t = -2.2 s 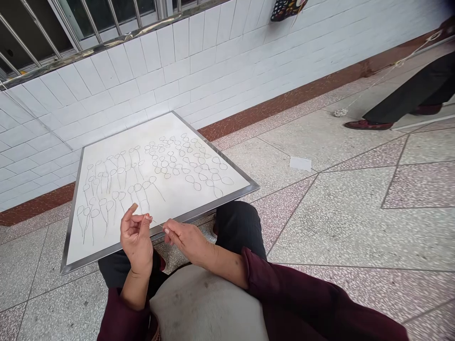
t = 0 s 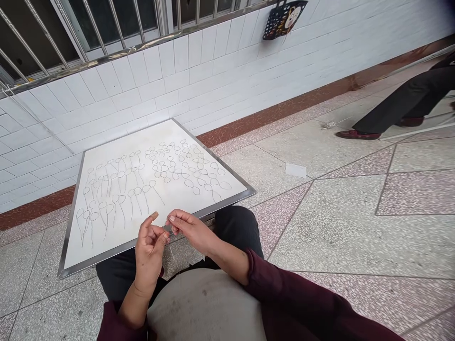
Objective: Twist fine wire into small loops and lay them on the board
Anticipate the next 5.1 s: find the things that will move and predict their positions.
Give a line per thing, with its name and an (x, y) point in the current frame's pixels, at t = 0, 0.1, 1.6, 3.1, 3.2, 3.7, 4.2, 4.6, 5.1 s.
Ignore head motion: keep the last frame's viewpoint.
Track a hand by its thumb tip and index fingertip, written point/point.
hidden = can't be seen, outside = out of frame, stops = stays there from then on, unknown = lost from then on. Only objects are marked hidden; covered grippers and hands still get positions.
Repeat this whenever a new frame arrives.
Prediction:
fine wire loop with twisted stem: (169, 242) (169, 243) (167, 241) (156, 231) (156, 230) (155, 218) (161, 199) (164, 191) (163, 188)
left hand: (167, 231)/(157, 214) (167, 231)/(159, 214) (161, 229)/(152, 215) (148, 224)/(143, 215) (149, 223)/(144, 215) (146, 223)/(142, 215) (110, 246)/(108, 241) (116, 256)/(115, 252) (123, 252)/(121, 248)
right hand: (169, 216)/(168, 225) (169, 216)/(168, 225) (168, 215)/(163, 219) (165, 239)/(165, 239) (164, 238)/(165, 240) (165, 225)/(167, 228) (169, 206)/(168, 209) (171, 198)/(170, 200) (168, 194)/(167, 194)

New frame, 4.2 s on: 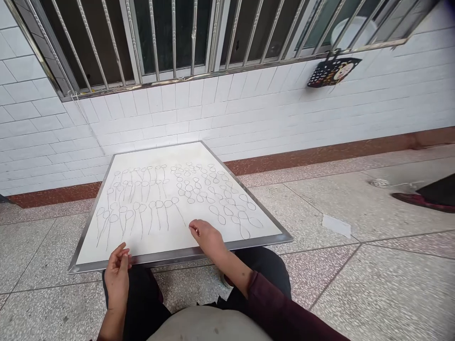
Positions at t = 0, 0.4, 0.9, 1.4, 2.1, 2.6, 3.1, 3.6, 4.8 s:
fine wire loop with twisted stem: (186, 218) (187, 209) stops
fine wire loop: hidden hidden hidden hidden (197, 195) (196, 196) (204, 222) (204, 237) (191, 245)
left hand: (128, 251)/(125, 245) (131, 265)/(127, 259) (137, 262)/(133, 257) (143, 260)/(138, 256) (147, 260)/(142, 255) (150, 261)/(144, 257) (179, 248)/(168, 230) (197, 246)/(191, 233) (181, 245)/(176, 232)
right hand: (193, 227)/(190, 229) (193, 218)/(192, 220) (190, 213)/(189, 214) (198, 204)/(195, 203) (197, 197)/(194, 198) (197, 200)/(193, 201) (212, 207)/(210, 211) (209, 233)/(208, 231) (203, 241)/(197, 242)

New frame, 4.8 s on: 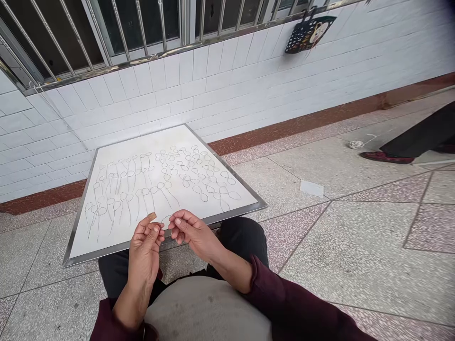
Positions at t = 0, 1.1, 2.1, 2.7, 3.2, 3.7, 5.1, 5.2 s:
fine wire loop: (166, 224) (156, 221) (157, 220) (164, 228) (167, 231) (167, 228) (159, 226) (159, 227)
left hand: (157, 225)/(153, 214) (154, 228)/(149, 216) (153, 226)/(148, 215) (143, 224)/(145, 218) (162, 230)/(162, 223) (166, 233)/(163, 223) (152, 225)/(148, 217) (153, 225)/(149, 218)
right hand: (176, 219)/(171, 220) (171, 244)/(160, 243) (170, 239)/(164, 236) (174, 220)/(170, 224) (172, 223)/(171, 227) (173, 221)/(168, 222) (171, 230)/(167, 230) (171, 230)/(166, 231)

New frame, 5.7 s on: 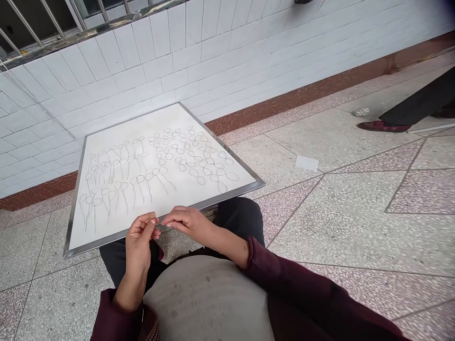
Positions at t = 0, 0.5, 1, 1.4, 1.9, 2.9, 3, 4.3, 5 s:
fine wire loop: (158, 223) (162, 221) (165, 223) (158, 220) (156, 213) (156, 219) (153, 220) (145, 216) (141, 210)
left hand: (155, 219)/(154, 215) (157, 218)/(162, 213) (166, 226)/(167, 211) (160, 225)/(151, 207) (156, 226)/(135, 209) (151, 217)/(145, 210) (147, 217)/(140, 210) (141, 211)/(132, 204) (143, 208)/(132, 199)
right hand: (166, 223)/(161, 225) (169, 218)/(164, 220) (170, 222)/(165, 222) (174, 213)/(165, 218) (167, 216)/(164, 221) (172, 217)/(170, 215) (173, 215)/(173, 214) (163, 235)/(154, 231) (177, 225)/(169, 223)

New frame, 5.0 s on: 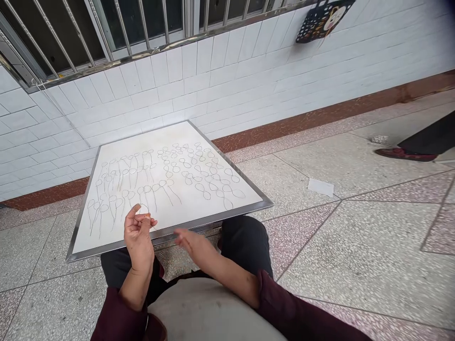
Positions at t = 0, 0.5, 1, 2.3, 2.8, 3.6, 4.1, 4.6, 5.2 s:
fine wire loop: (147, 217) (162, 195) (166, 194) (178, 218) (180, 219) (179, 220) (183, 223) (179, 225) (181, 227)
left hand: (149, 215)/(140, 206) (165, 196)/(156, 191) (169, 189)/(161, 183) (179, 217)/(170, 204) (180, 219)/(173, 206) (186, 226)/(176, 208) (187, 229)/(179, 213) (180, 224)/(169, 209) (180, 226)/(171, 210)
right hand: (181, 237)/(172, 234) (168, 210)/(166, 208) (175, 212)/(170, 207) (180, 213)/(176, 210) (181, 217)/(178, 214) (182, 219)/(180, 220) (185, 216)/(183, 216) (180, 219)/(177, 215) (181, 218)/(176, 217)

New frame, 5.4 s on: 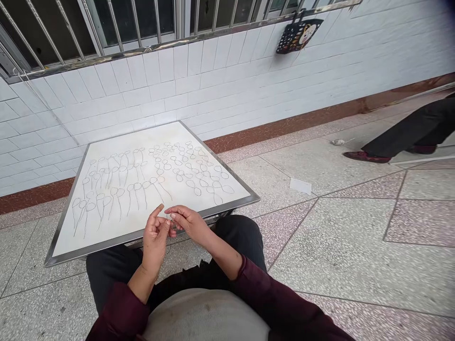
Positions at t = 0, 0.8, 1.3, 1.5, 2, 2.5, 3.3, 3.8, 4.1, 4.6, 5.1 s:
fine wire loop: (170, 222) (171, 225) (170, 226) (169, 227) (168, 229) (166, 228) (153, 212) (155, 211) (155, 214) (154, 213) (155, 192)
left hand: (168, 219)/(162, 206) (170, 221)/(162, 206) (170, 221)/(161, 208) (168, 220)/(157, 207) (167, 221)/(158, 209) (165, 220)/(157, 209) (149, 214)/(142, 206) (151, 214)/(147, 205) (150, 216)/(147, 206) (148, 215)/(144, 206) (132, 216)/(129, 209)
right hand: (171, 213)/(166, 213) (170, 215)/(168, 213) (167, 216)/(164, 216) (166, 212)/(163, 213) (168, 208)/(164, 215) (169, 206)/(166, 211) (159, 229)/(157, 230) (162, 227)/(159, 227) (163, 224)/(161, 226) (163, 220)/(162, 224) (163, 200)/(163, 204)

